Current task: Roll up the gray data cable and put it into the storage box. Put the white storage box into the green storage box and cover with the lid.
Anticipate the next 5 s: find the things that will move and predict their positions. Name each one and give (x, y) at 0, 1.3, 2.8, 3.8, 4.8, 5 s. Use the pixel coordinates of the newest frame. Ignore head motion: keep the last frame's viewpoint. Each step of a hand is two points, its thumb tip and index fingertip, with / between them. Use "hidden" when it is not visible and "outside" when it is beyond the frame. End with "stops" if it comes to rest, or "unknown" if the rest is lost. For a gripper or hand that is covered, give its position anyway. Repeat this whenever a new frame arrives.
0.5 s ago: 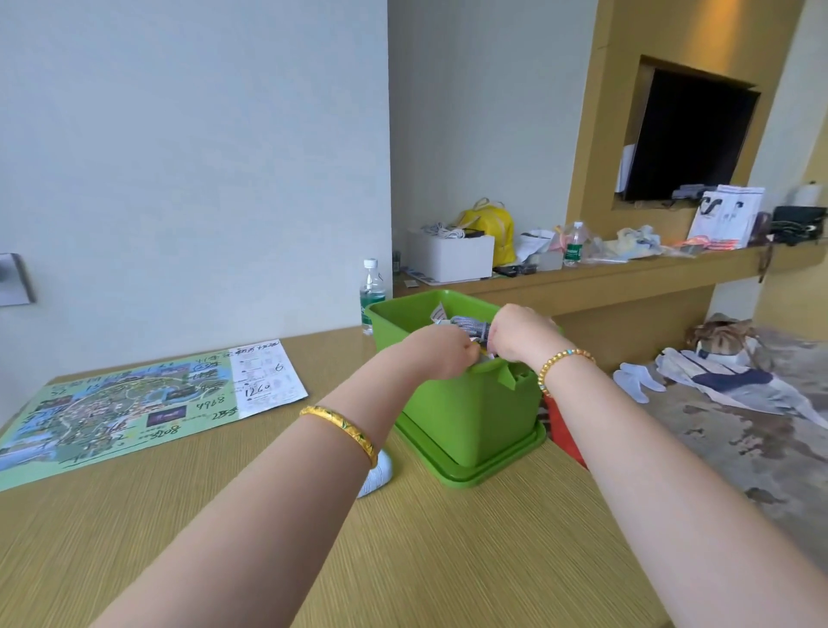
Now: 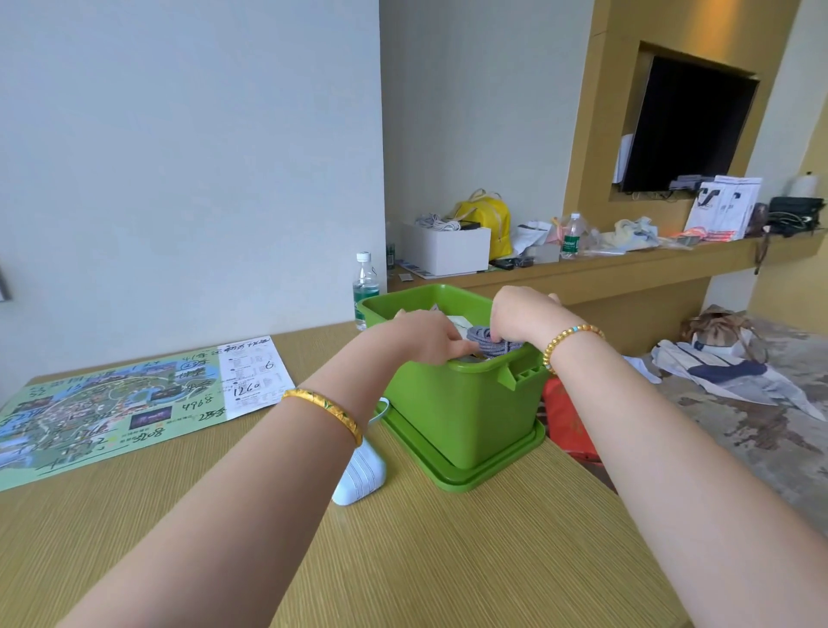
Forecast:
green storage box: (459, 395) (459, 395) (464, 389) (197, 486) (57, 556) (96, 535)
small white case with loop strap: (360, 471) (324, 456) (449, 346) (167, 446) (75, 478) (144, 451)
coiled gray data cable: (490, 342) (496, 342) (496, 342) (255, 413) (125, 447) (194, 422)
left hand: (477, 339)/(448, 362) (297, 459)/(317, 435) (442, 341)/(372, 313) (130, 417)/(58, 378) (74, 473)/(36, 502) (161, 472)/(97, 502)
right hand: (500, 328)/(506, 327) (320, 488)/(357, 443) (524, 317)/(554, 304) (318, 374)/(314, 350) (142, 467)/(177, 495) (218, 439)/(232, 442)

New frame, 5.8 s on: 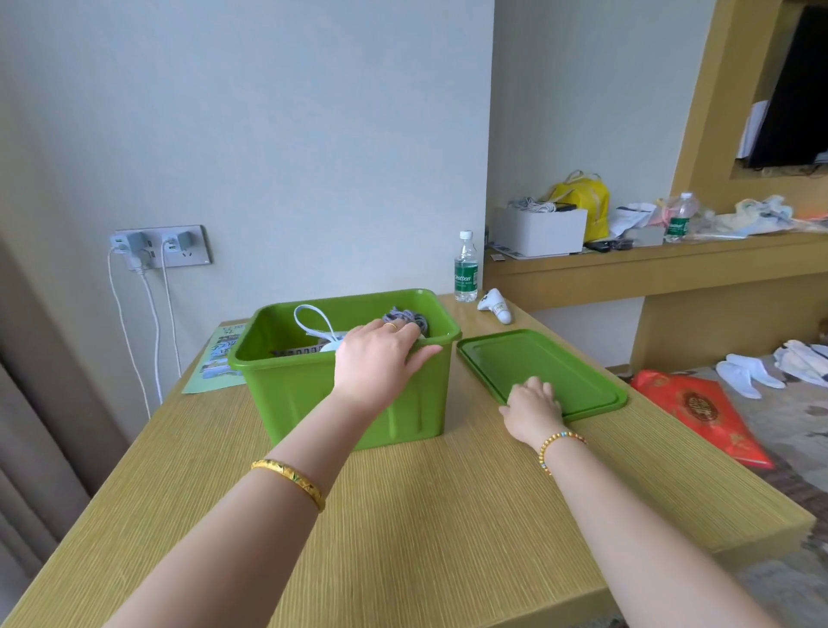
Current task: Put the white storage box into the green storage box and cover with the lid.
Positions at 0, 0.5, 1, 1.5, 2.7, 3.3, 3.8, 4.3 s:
green storage box: (347, 375) (347, 375) (347, 375) (347, 375) (347, 375) (318, 355) (267, 302) (269, 309)
green plastic lid: (540, 370) (513, 343) (348, 240) (286, 231) (349, 320) (316, 294) (259, 261) (261, 272)
left hand: (434, 347)/(399, 355) (426, 320)/(405, 324) (310, 272)/(298, 242) (267, 191)/(226, 167) (249, 330)/(266, 332) (237, 311)/(212, 306) (198, 281)/(187, 283) (211, 288)/(183, 297)
right hand: (505, 403)/(514, 400) (523, 352)/(515, 345) (405, 286)/(392, 293) (407, 191)/(418, 224) (441, 303)/(438, 294) (418, 304)/(408, 300) (341, 273)/(337, 268) (330, 273)/(342, 276)

